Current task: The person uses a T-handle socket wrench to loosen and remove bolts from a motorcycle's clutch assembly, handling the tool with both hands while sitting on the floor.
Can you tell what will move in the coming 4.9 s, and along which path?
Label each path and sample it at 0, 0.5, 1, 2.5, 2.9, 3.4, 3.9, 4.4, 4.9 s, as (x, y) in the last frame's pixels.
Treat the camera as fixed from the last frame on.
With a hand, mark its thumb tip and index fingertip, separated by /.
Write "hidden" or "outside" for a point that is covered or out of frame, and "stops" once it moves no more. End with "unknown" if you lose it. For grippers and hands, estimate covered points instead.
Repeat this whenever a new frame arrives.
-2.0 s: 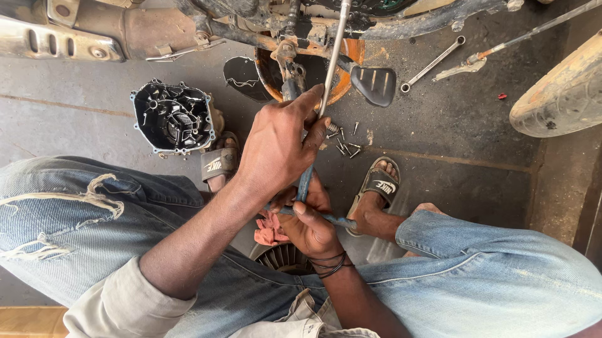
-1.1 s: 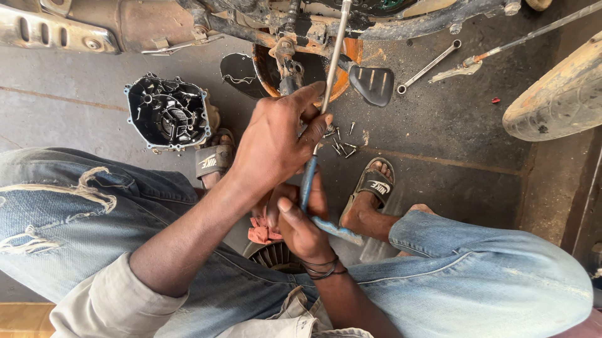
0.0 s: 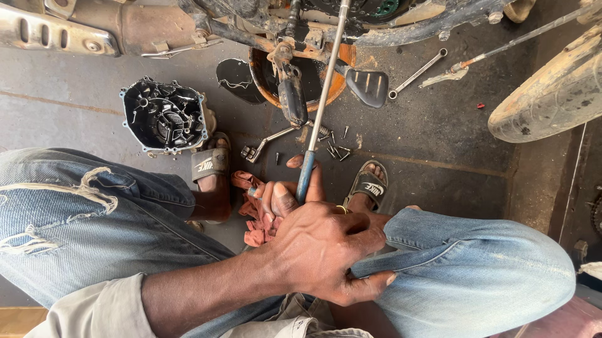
T-handle socket wrench with blue handle: (320, 113) (318, 112) (326, 116) (322, 97) (319, 109) (323, 110) (332, 109) (333, 111) (337, 108)
left hand: (382, 283)/(366, 247) (373, 293)/(366, 253) (348, 268)/(312, 254) (334, 74)/(322, 79) (335, 75)/(331, 51) (330, 74)/(323, 45) (339, 76)/(329, 68) (342, 67)/(339, 62) (344, 64)/(347, 56)
right hand: (283, 183)/(290, 162) (279, 186)/(289, 164) (293, 183)/(313, 158) (312, 175)/(301, 161) (312, 169)/(295, 158) (317, 170)/(299, 156) (320, 158)/(302, 155) (330, 154)/(304, 150) (309, 207)/(308, 150)

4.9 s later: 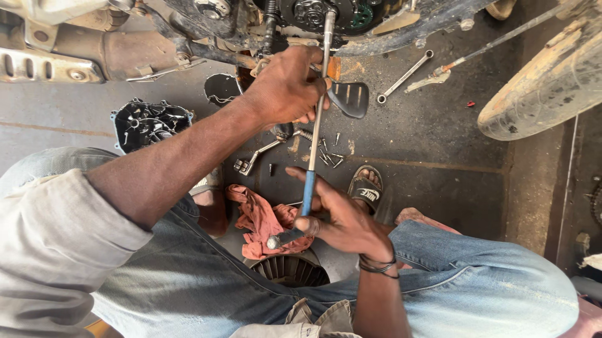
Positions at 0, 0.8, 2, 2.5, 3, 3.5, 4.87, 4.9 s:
left hand: (321, 85)/(324, 76) (326, 158)/(310, 109) (320, 234)/(333, 178) (293, 157)/(290, 153) (288, 157)/(293, 156) (321, 112)/(312, 116) (310, 105)/(314, 103) (311, 105)/(314, 102)
right hand: (294, 226)/(293, 169) (305, 190)/(303, 181) (301, 195)/(312, 189) (294, 193)/(319, 176) (327, 182)/(306, 155) (315, 176)/(303, 172) (298, 172)/(287, 169) (300, 172)/(285, 168)

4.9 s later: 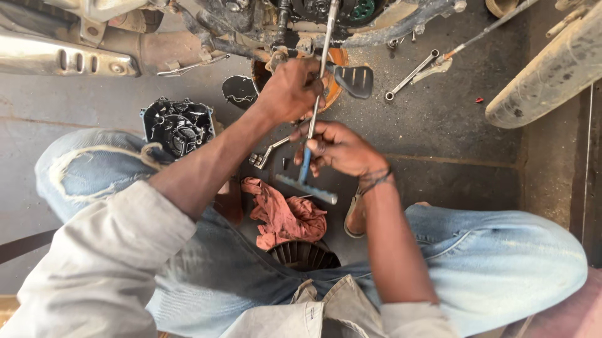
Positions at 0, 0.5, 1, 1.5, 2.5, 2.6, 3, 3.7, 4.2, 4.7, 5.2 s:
T-handle socket wrench with blue handle: (317, 100) (321, 94) (327, 100) (328, 95) (330, 99) (329, 99) (328, 98) (324, 99) stops
left hand: (319, 81)/(322, 80) (326, 78)/(325, 74) (332, 90)/(329, 87) (328, 89)/(331, 76) (332, 83)/(334, 75) (331, 85)/(334, 72) (332, 84)/(334, 72) (328, 89)/(332, 71) (330, 83)/(334, 70) (331, 83)/(334, 71) (329, 75)/(333, 74)
right hand: (310, 142)/(296, 140) (308, 138)/(311, 143) (319, 136)/(309, 135) (320, 139)/(311, 141) (318, 140)/(308, 126) (321, 137)/(307, 123) (314, 145)/(310, 146) (314, 146)/(304, 146) (314, 145)/(310, 148) (313, 158)/(307, 153) (315, 143)/(291, 155)

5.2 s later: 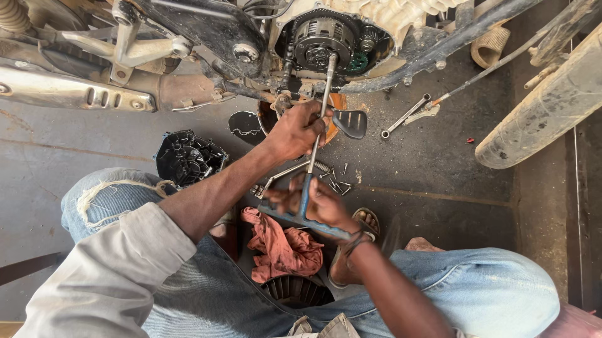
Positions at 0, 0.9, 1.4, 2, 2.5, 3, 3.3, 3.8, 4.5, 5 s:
left hand: (324, 119)/(328, 117) (319, 116)/(328, 113) (321, 115)/(332, 114) (324, 115)/(330, 118) (324, 111)/(329, 115) (328, 105)/(325, 119) (330, 104)/(333, 114) (328, 105)/(327, 116) (325, 104)/(330, 107) (321, 106)/(326, 106)
right hand: (309, 181)/(288, 191) (296, 196)/(291, 193) (313, 184)/(294, 206) (310, 176)/(302, 187) (293, 220)/(288, 198) (305, 206)/(284, 204) (310, 191)/(287, 222) (292, 207)/(303, 219) (299, 184)/(294, 202) (291, 197)/(297, 206)

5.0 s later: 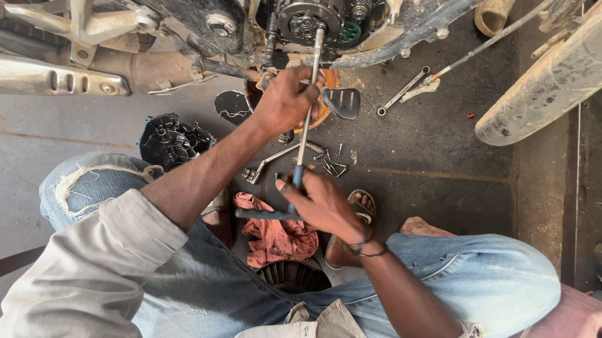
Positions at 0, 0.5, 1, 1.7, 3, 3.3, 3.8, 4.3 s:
T-handle socket wrench with blue handle: (306, 127) (296, 132) (299, 133) (299, 130) (293, 124) (299, 122) (297, 121) (292, 124)
left hand: (314, 86)/(319, 86) (295, 100)/(293, 99) (293, 103)/(296, 98) (293, 97)/(295, 99) (361, 232)/(340, 224) (341, 232)/(308, 228) (268, 165)/(265, 176) (280, 173)/(275, 169)
right hand: (283, 186)/(290, 194) (286, 175)/(278, 184) (295, 173)/(289, 189) (288, 168)/(286, 183) (300, 176)/(283, 187) (291, 171)/(282, 184) (278, 174)/(280, 175) (288, 173)/(279, 170)

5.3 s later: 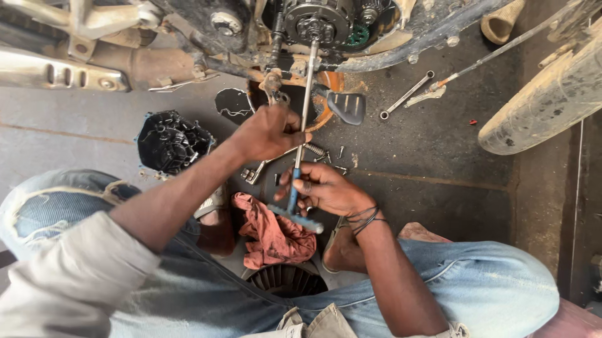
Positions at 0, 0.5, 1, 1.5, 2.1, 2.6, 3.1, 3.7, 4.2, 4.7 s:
left hand: (308, 138)/(293, 140) (311, 134)/(301, 134) (306, 134)/(299, 132) (303, 130)/(305, 119) (300, 126)/(300, 122) (301, 127)/(299, 117) (307, 125)/(312, 113) (300, 120)/(306, 117) (303, 114)/(309, 109) (300, 110)/(306, 99)
right hand: (296, 183)/(285, 182) (291, 188)/(296, 185) (293, 185)/(291, 187) (308, 169)/(297, 162) (275, 184)/(279, 197) (270, 204)/(273, 196) (285, 182)/(266, 197) (272, 209)/(273, 206) (292, 190)/(285, 201) (285, 189)/(262, 207)

